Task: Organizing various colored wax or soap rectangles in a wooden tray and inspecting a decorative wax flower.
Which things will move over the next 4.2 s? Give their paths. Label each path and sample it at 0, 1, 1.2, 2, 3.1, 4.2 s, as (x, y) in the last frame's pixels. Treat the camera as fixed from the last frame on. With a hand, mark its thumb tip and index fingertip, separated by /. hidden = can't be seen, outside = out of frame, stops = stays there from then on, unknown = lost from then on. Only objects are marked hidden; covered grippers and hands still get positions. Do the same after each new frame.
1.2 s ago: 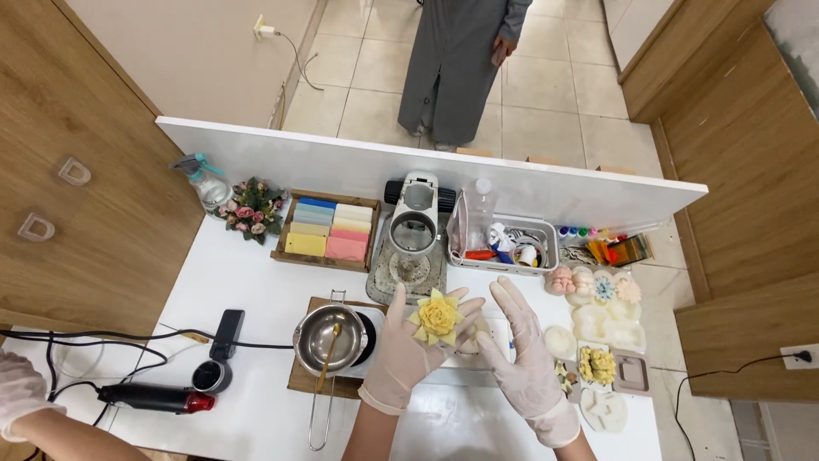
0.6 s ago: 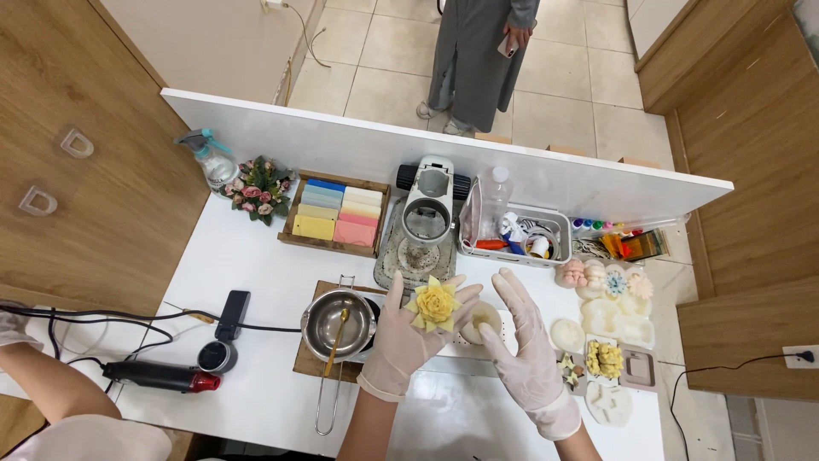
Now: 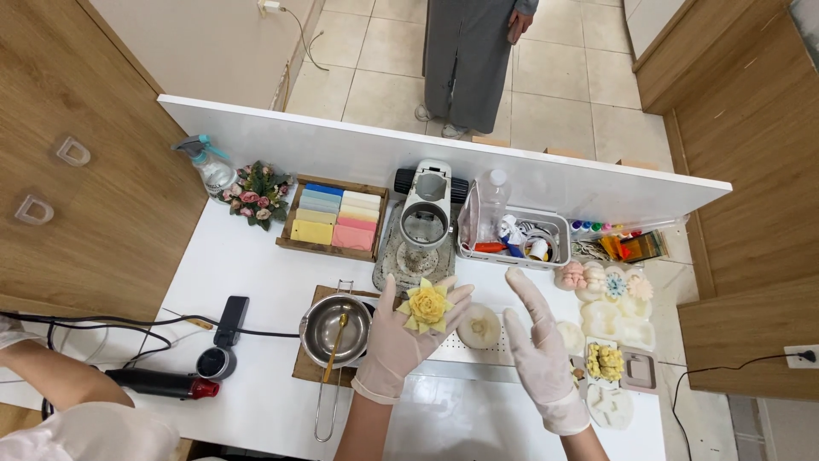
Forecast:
yellow wax flower: (426, 305) (426, 310) (433, 310) (400, 284) (551, 369) (539, 381)
left hand: (385, 272)/(452, 280) (391, 276)/(451, 286) (396, 277)/(456, 289) (374, 263)/(422, 255) (511, 328)/(580, 347) (499, 346)/(563, 348)
right hand: (511, 315)/(513, 278) (554, 300)/(523, 326) (552, 302)/(521, 326) (555, 303)/(522, 316) (623, 401)/(630, 370) (614, 384)/(600, 361)

